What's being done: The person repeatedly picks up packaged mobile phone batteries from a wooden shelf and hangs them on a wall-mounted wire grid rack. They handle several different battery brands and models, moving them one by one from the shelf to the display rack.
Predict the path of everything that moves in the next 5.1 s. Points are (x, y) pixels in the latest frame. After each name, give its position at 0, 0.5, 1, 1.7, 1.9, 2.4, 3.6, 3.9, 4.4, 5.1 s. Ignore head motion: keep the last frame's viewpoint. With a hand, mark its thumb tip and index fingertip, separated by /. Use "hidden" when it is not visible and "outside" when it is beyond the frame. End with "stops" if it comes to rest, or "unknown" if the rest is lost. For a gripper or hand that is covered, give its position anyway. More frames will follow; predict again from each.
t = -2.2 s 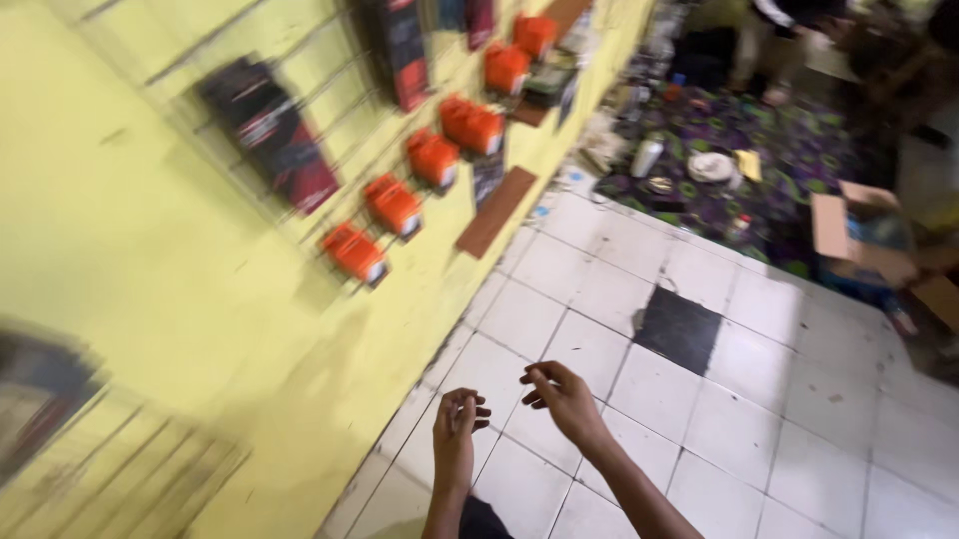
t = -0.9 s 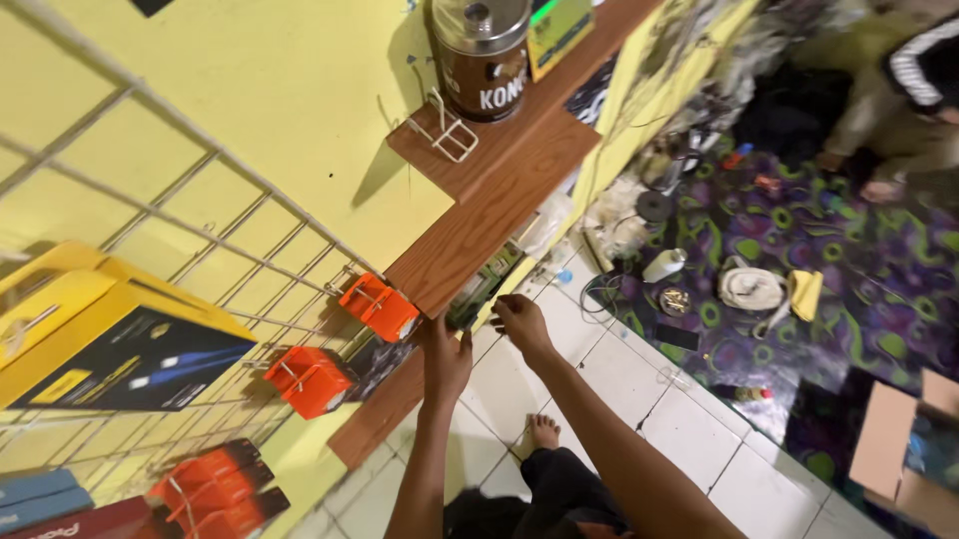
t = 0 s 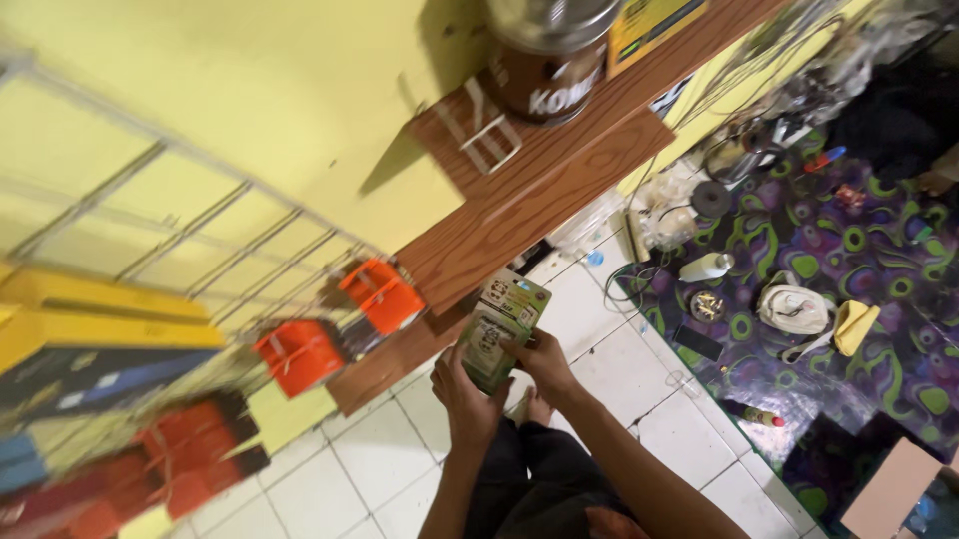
green panda battery pack with white battery: (501, 331) (348, 491) outside outside outside outside outside stops
left hand: (510, 381)/(462, 342) (334, 523)/(330, 506) outside outside outside unknown
right hand: (506, 341)/(504, 336) (374, 488)/(372, 470) outside outside outside unknown

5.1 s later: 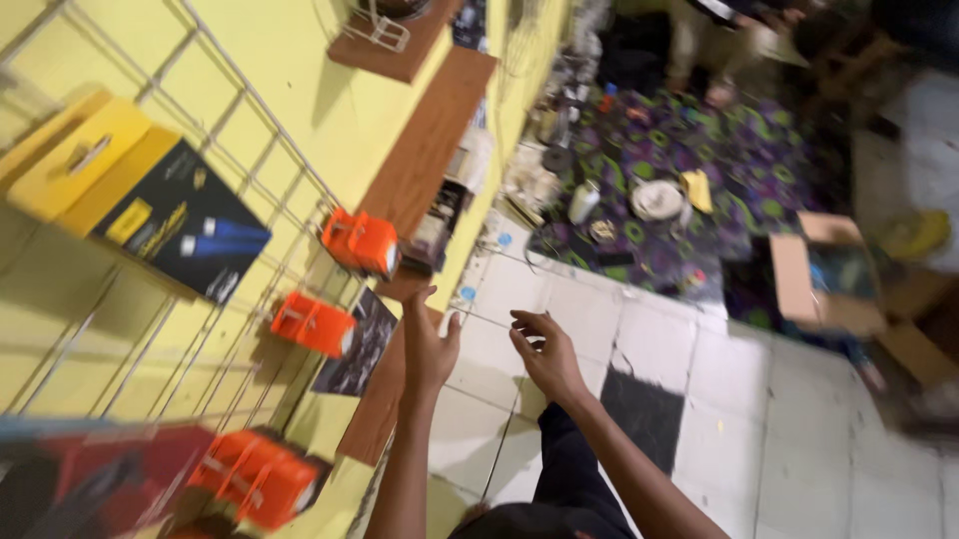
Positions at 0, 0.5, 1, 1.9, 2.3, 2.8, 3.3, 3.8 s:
black Log-On battery pack with wide white battery: (435, 228) (449, 220) (440, 225) outside outside outside hidden hidden
left hand: (455, 313)/(433, 285) (453, 254)/(424, 241) (444, 254)/(415, 250) outside outside outside unknown
right hand: (514, 332)/(512, 313) (481, 244)/(476, 236) (462, 248)/(456, 240) outside outside outside unknown

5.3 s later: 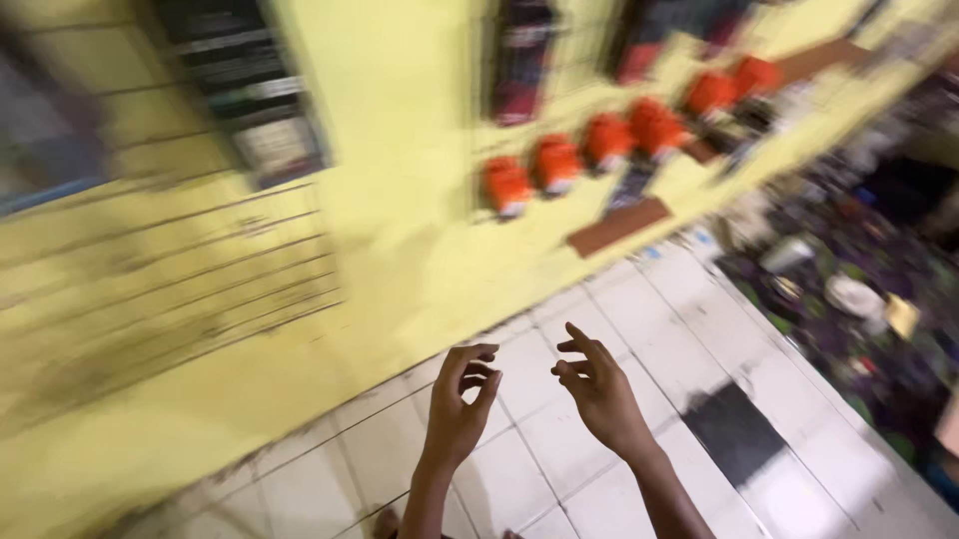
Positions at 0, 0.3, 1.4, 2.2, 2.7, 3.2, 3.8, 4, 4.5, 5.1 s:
black Log-On battery pack with purple base: hidden (749, 125) (749, 125) (744, 142) (740, 164) (684, 259) (598, 424) (535, 457) (330, 527) outside
left hand: (498, 374)/(495, 350) (647, 349)/(646, 329) (759, 154)/(750, 120) (737, 171)/(708, 141) (779, 180)/(718, 173) (723, 272)/(694, 267) (651, 441)/(618, 460) (585, 474)/(552, 499) outside outside
right hand: (560, 364)/(567, 323) (726, 375)/(739, 348) (806, 169)/(805, 162) (756, 169)/(743, 167) (744, 171)/(733, 178) (677, 249)/(667, 258) (590, 409)/(585, 413) (529, 440)/(526, 444) (330, 512)/(324, 509) outside

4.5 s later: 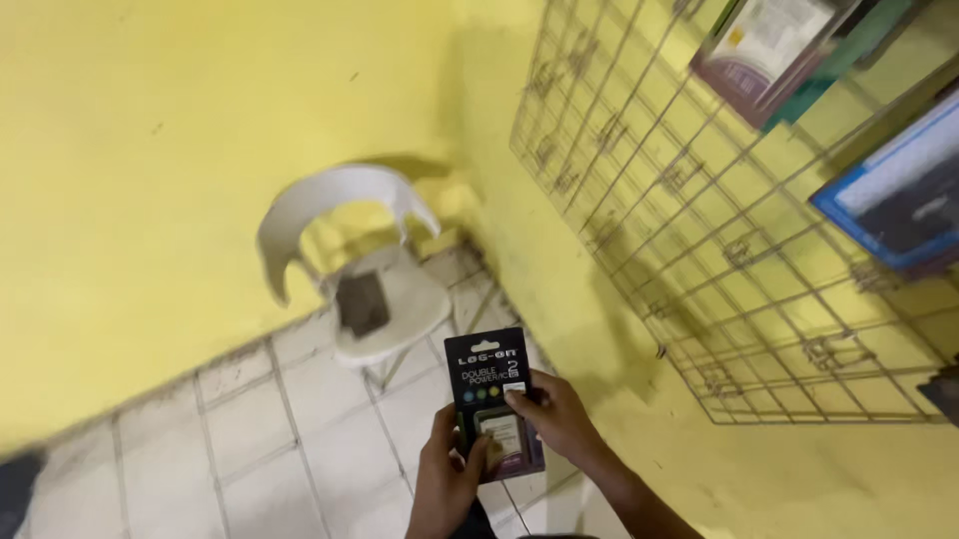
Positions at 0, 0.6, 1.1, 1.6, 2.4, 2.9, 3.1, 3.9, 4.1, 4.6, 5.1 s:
black Log-On battery pack with purple base: (494, 404) (621, 36) (667, 0) outside stops
left hand: (486, 440)/(465, 401) (594, 83)/outside (662, 43)/outside (586, 222)/(608, 211) outside outside outside outside outside outside outside
right hand: (508, 402)/(507, 395) (666, 103)/(737, 21) (697, 61)/outside (630, 275)/(689, 253) outside outside outside outside outside outside outside

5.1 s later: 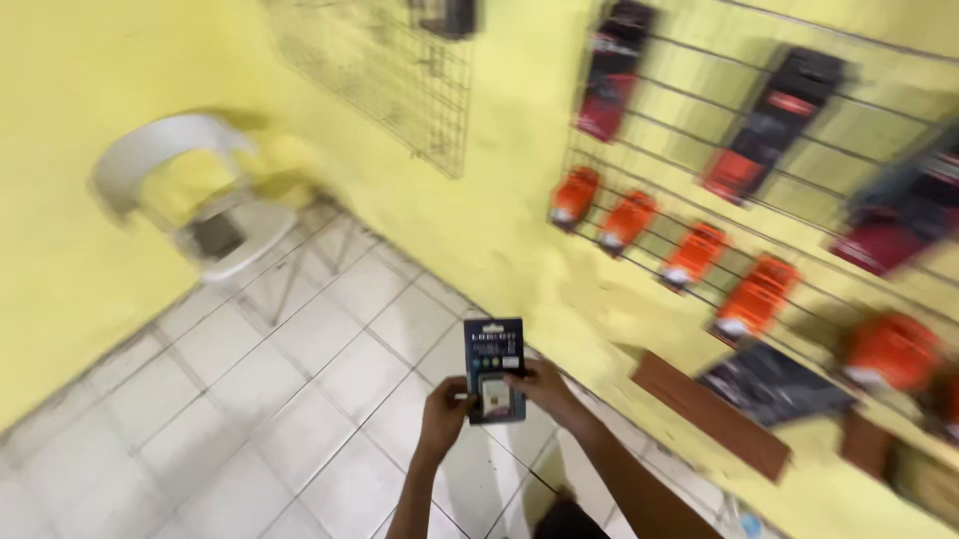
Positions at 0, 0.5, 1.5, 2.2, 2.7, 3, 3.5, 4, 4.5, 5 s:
black Log-On battery pack with blue base: (494, 370) (350, 312) outside outside outside outside hidden hidden hidden hidden
green panda battery pack with handwritten label: (948, 465) (948, 465) (948, 465) (948, 465) (948, 465) (948, 465) (948, 465) (948, 465) (948, 465) (954, 502)
left hand: (473, 396)/(472, 383) (345, 348)/(338, 337) outside outside (247, 7)/outside (294, 85)/(309, 60) (414, 231)/(440, 247) (617, 400)/(639, 415) (839, 482)/(873, 461) (908, 508)/(935, 461)
right hand: (505, 380)/(504, 371) (385, 316)/(376, 305) outside outside (287, 23)/outside (333, 113)/(352, 94) (415, 325)/(444, 320) outside outside outside

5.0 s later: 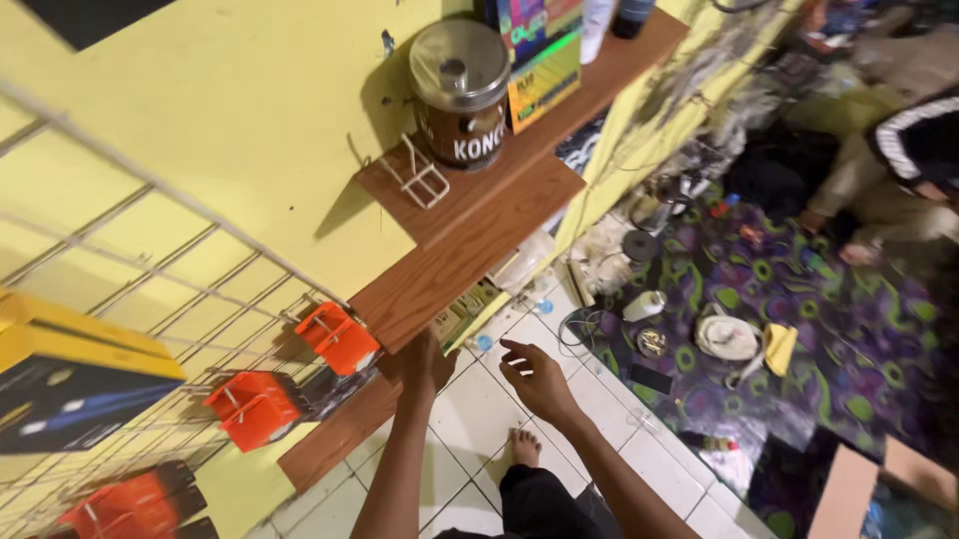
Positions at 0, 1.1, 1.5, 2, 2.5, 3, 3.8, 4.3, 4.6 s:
green panda battery pack with handwritten label: (460, 313) (402, 425) outside outside outside outside hidden hidden hidden
left hand: (459, 345)/(428, 306) (449, 478)/(365, 461) outside outside outside outside unknown
right hand: (504, 367)/(504, 343) (428, 425)/(419, 415) outside outside outside outside unknown

